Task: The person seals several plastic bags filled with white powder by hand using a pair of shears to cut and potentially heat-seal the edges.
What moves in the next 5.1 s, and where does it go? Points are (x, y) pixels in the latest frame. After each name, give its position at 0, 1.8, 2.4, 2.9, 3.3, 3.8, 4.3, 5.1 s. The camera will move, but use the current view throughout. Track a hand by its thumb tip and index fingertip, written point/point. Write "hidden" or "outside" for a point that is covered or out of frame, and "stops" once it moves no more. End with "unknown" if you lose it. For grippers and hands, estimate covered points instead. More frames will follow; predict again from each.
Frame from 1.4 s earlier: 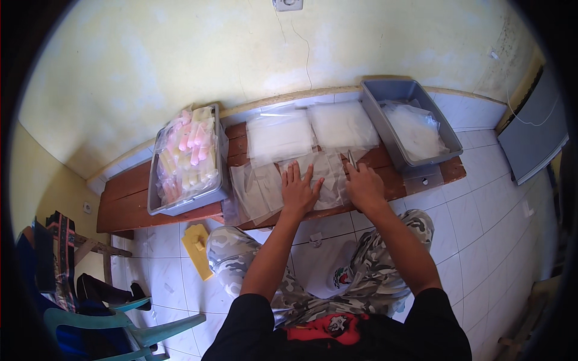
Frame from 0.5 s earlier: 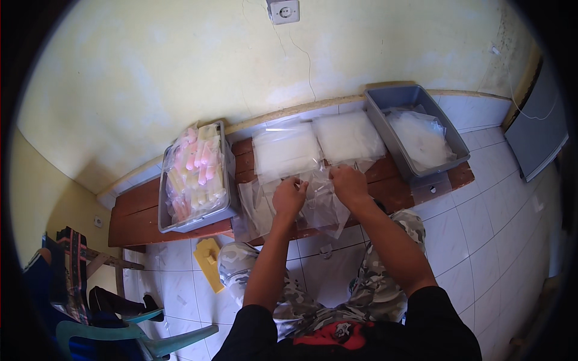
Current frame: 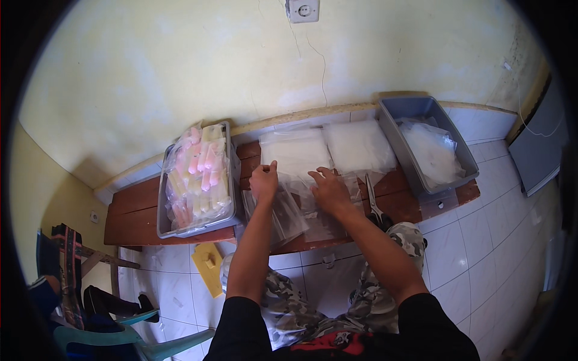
clear plastic bag: (296, 175) (295, 159) (292, 155) stops
clear plastic bag: (325, 215) (325, 215) (322, 211) (330, 210) (345, 182) (354, 165) (360, 150) (358, 148)
clear plastic bag: (279, 217) (279, 217) (279, 217) (279, 217) (279, 217) (279, 217) (279, 217) (272, 207)
left hand: (275, 163)/(271, 170) (291, 174)/(282, 166) (300, 183)/(293, 167) (316, 203)/(316, 194) (324, 182)/(325, 175) (346, 181)/(344, 167) (354, 160)/(351, 147) (284, 221)/(285, 208)
right hand: (313, 187)/(312, 173) (318, 181)/(313, 165) (334, 192)/(335, 175) (347, 194)/(347, 194) (360, 162)/(360, 162) (360, 165)/(359, 156) (362, 169)/(363, 158) (297, 215)/(301, 205)

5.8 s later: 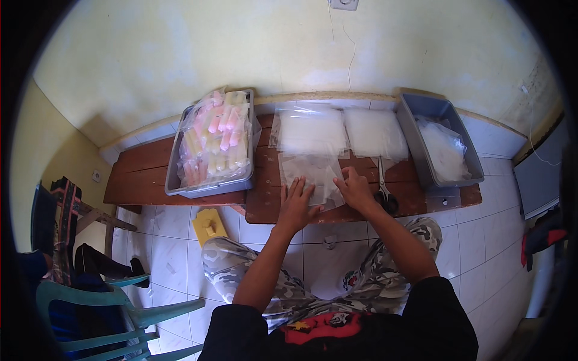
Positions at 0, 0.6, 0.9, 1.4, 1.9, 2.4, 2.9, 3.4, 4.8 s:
right hand: (337, 183)/(345, 171) (344, 187)/(348, 161) (328, 195)/(325, 174) (347, 200)/(333, 191) (333, 194)/(332, 172) (342, 177)/(345, 154) (345, 174)/(350, 155) (343, 176)/(347, 159) (384, 206)/(385, 194)

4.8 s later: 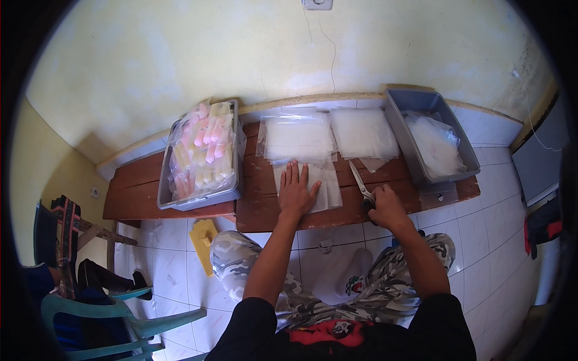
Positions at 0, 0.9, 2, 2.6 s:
black-handled shears: (365, 191) (360, 227) (347, 213) (346, 207)
right hand: (376, 207)/(377, 195) (365, 248)/(363, 225) (346, 231)/(349, 207) (345, 226)/(348, 203)

